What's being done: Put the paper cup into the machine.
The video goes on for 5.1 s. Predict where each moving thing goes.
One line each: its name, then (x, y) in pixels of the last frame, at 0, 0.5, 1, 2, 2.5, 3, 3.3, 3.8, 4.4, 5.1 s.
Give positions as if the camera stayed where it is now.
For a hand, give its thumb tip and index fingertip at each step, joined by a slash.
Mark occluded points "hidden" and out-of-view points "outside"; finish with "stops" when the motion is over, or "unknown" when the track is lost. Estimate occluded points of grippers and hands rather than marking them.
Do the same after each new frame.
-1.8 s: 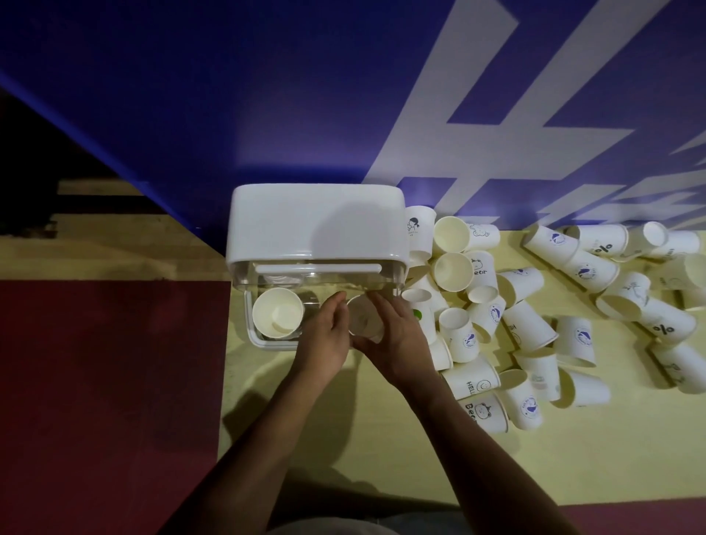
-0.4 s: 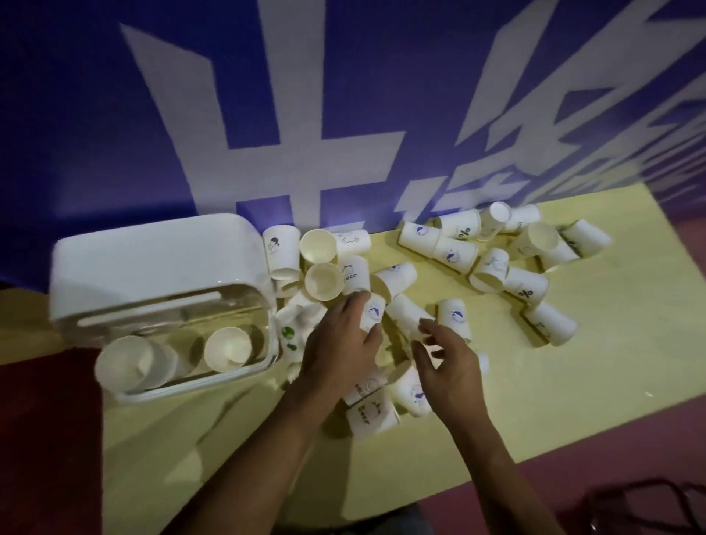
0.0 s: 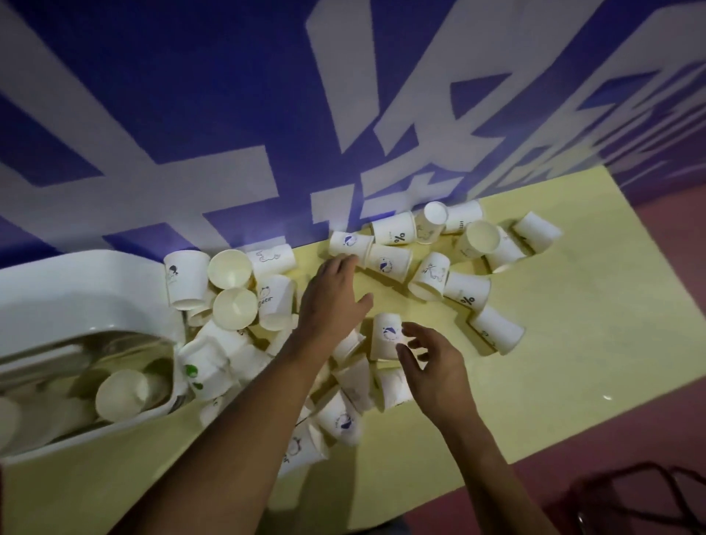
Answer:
paper cup with blue logo: (350, 245) (346, 249) (341, 255) (169, 381) (58, 433) (108, 401) (127, 394) hidden hidden hidden
paper cup with blue logo: (388, 261) (388, 261) (392, 258) (265, 348) (134, 400) (142, 401) (98, 411) (99, 400) (119, 394) (119, 395)
left hand: (372, 291)/(353, 253) (358, 258)/(366, 229) (358, 269)/(331, 239) (172, 408)/(152, 354) (79, 459)/(31, 417) (121, 420)/(85, 383) (137, 418)/(100, 378) (104, 427)/(94, 385) (89, 407)/(98, 380) (92, 438)/(112, 403)
right hand: (400, 348)/(402, 327) (424, 304)/(426, 284) (394, 279)/(410, 238) (236, 380)/(276, 321) (97, 437)/(139, 371) (109, 438)/(147, 376) (61, 452)/(101, 380) (62, 444)/(99, 371) (98, 420)/(110, 365) (197, 398)/(198, 373)

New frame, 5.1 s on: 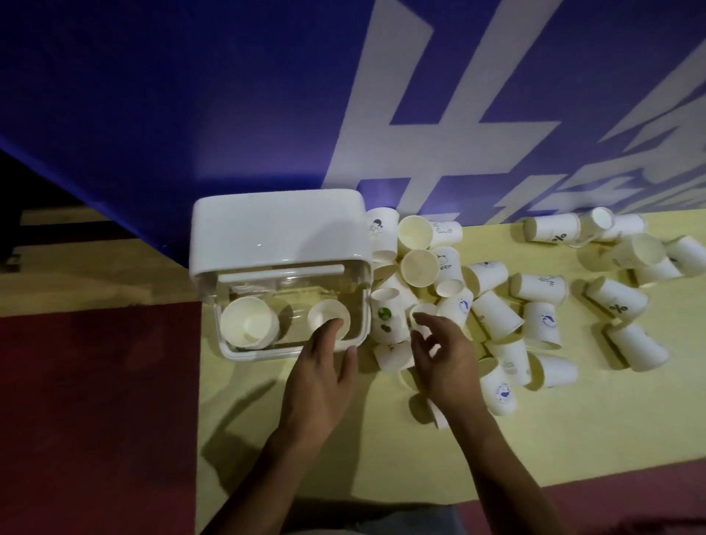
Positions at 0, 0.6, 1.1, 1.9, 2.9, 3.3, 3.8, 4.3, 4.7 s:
paper cup with cartoon drawing: (538, 288) (538, 288) (548, 279) (566, 262) (391, 326) (330, 322) (333, 319) hidden hidden
white paper cup: (638, 252) (638, 252) (638, 252) (651, 250) (474, 302) (402, 315) (384, 319) (336, 319) (336, 319)
left hand: (347, 346)/(344, 324) (558, 315)/(543, 275) (565, 300)/(560, 264) (586, 279)/(569, 233) (422, 349)/(388, 302) (349, 342)/(315, 300) (346, 331)/(317, 294) (303, 320)/(305, 303) (313, 327)/(317, 304)
right hand: (414, 335)/(414, 315) (581, 351)/(576, 339) (643, 315)/(638, 308) (632, 250)/(663, 246) (463, 317)/(482, 273) (385, 334)/(411, 291) (363, 341)/(397, 293) (318, 341)/(342, 295) (335, 339)/(341, 291)

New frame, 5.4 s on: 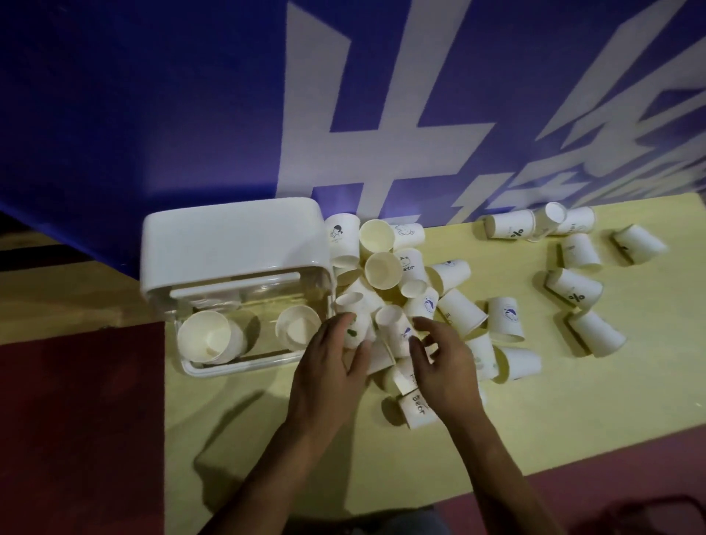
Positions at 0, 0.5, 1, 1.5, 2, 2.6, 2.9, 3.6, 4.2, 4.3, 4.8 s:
paper cup with percent sign: (512, 225) (512, 225) (512, 225) (521, 234) (515, 247) (477, 280) (374, 325) (300, 325) hidden hidden hidden
paper cup with Hi cartoon: (549, 217) (549, 217) (549, 217) (549, 217) (545, 223) (515, 277) (433, 305) (371, 320) (299, 325) stops
left hand: (367, 342)/(356, 316) (503, 304)/(479, 270) (550, 250)/(536, 215) (532, 240)/(526, 213) (536, 256)/(510, 228) (504, 289)/(468, 255) (402, 342)/(363, 299) (323, 341)/(290, 302) (282, 338)/(267, 309) (269, 325)/(272, 304) (277, 335)/(281, 310)
right hand: (413, 340)/(413, 321) (530, 339)/(526, 324) (587, 290)/(584, 278) (575, 244)/(582, 229) (543, 228)/(561, 213) (522, 295)/(516, 270) (429, 336)/(433, 293) (352, 350)/(375, 299) (285, 340)/(299, 299) (278, 346)/(297, 302) (293, 340)/(307, 298)

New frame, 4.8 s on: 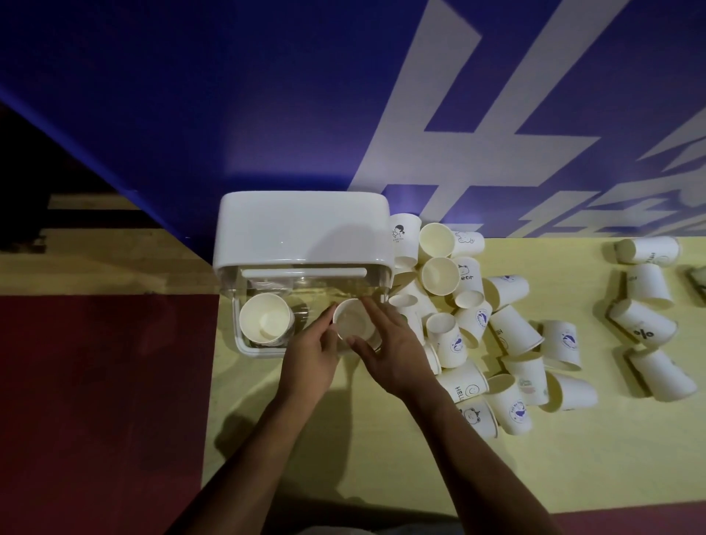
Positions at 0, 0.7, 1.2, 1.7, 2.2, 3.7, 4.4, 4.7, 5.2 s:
paper cup with percent sign: (644, 323) (644, 323) (644, 323) (664, 324) (643, 315) (513, 340) (359, 322) (357, 319) hidden
paper cup with small print: (649, 283) (649, 283) (649, 283) (649, 283) (649, 283) (580, 327) (432, 325) (423, 324) (364, 319)
left hand: (331, 327)/(336, 303) (461, 347)/(454, 327) (661, 335)/(648, 304) (667, 336)/(675, 310) (655, 327)/(647, 295) (543, 362)/(506, 312) (385, 343)/(350, 299) (378, 335)/(345, 291) (346, 344)/(328, 304)
right hand: (348, 335)/(364, 295) (507, 350)/(508, 333) (681, 353)/(673, 343) outside (684, 294)/(682, 302) (570, 340)/(598, 303) (414, 342)/(447, 299) (404, 342)/(435, 296) (348, 343)/(372, 293)

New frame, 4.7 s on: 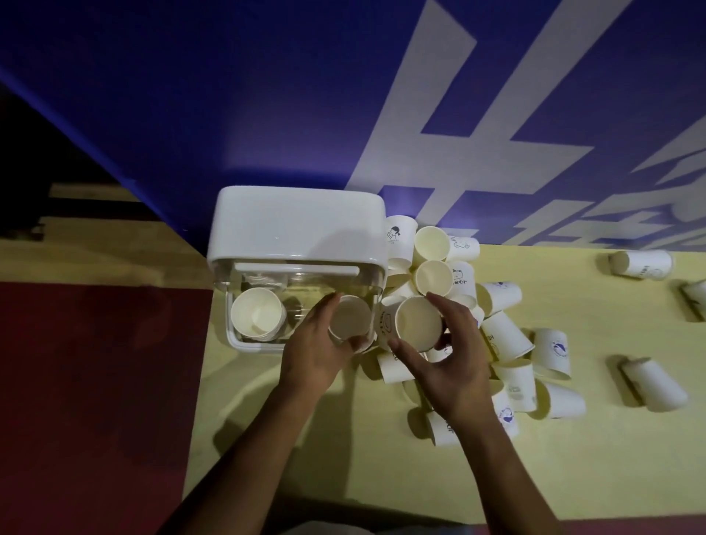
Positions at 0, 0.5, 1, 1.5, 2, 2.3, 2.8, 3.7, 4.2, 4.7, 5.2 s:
paper cup with small print: (413, 324) (355, 318) (350, 318) (348, 318) (348, 318) (348, 318) (348, 318) (348, 318) (348, 318) (348, 318) hidden
paper cup with blue logo: (552, 353) (552, 353) (552, 353) (552, 353) (552, 353) (556, 352) (595, 329) (656, 308) (585, 321) (424, 337) (351, 315)
white paper cup: (696, 297) (696, 297) (696, 297) (696, 297) (696, 297) (696, 297) (696, 297) outside (672, 314) (496, 335) (445, 338)
left hand: (368, 335)/(338, 289) (335, 342)/(320, 302) (330, 326)/(332, 298) (361, 340)/(355, 321) (558, 348)/(544, 317) (591, 376)/(559, 332) (611, 351)/(602, 319) outside/(668, 279) (636, 335)/(600, 296) (457, 356)/(430, 309) (373, 334)/(342, 295)
right hand: (392, 341)/(425, 297) (336, 340)/(364, 292) (335, 330)/(353, 293) (410, 331)/(407, 315) (582, 375)/(575, 360) (647, 382)/(637, 370) outside outside (689, 323)/outside (490, 353)/(520, 312) (430, 358)/(465, 318)

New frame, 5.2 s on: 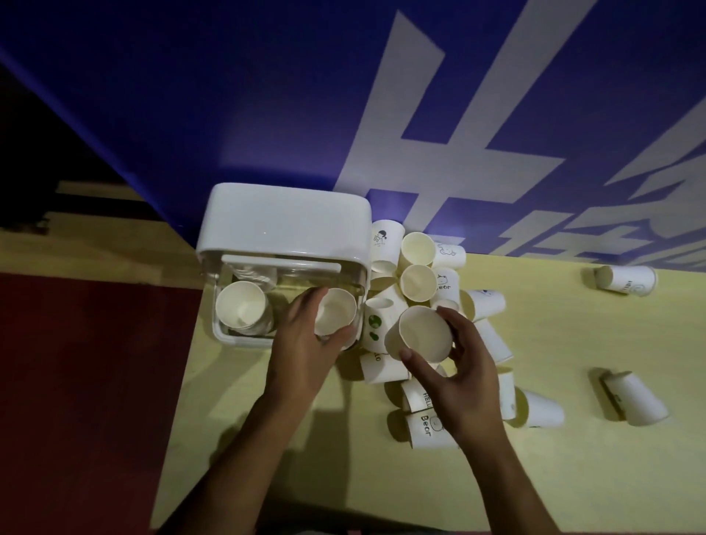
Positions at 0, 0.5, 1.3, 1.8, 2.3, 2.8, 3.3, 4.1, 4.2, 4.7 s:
white paper cup: (420, 335) (390, 327) (332, 316) stops
paper cup with black print: (635, 398) (635, 398) (635, 398) (635, 398) (635, 398) (634, 395) outside outside outside (441, 347)
paper cup with hello smiley: (628, 279) (628, 279) (628, 279) (628, 279) (628, 279) (628, 279) (648, 282) (627, 318) (594, 321) (367, 351)
left hand: (352, 329)/(325, 291) (352, 340)/(322, 287) (313, 317)/(321, 296) (371, 332)/(365, 308) (659, 347)/(643, 313) (692, 338)/(674, 306) (666, 305)/(666, 264) (677, 340)/(648, 293) (645, 344)/(613, 296) (406, 375)/(355, 327)
right hand: (402, 352)/(436, 314) (369, 344)/(402, 301) (317, 333)/(344, 290) (403, 343)/(422, 310) (657, 417)/(667, 401) (641, 421)/(653, 404) outside outside outside (420, 374)/(452, 321)

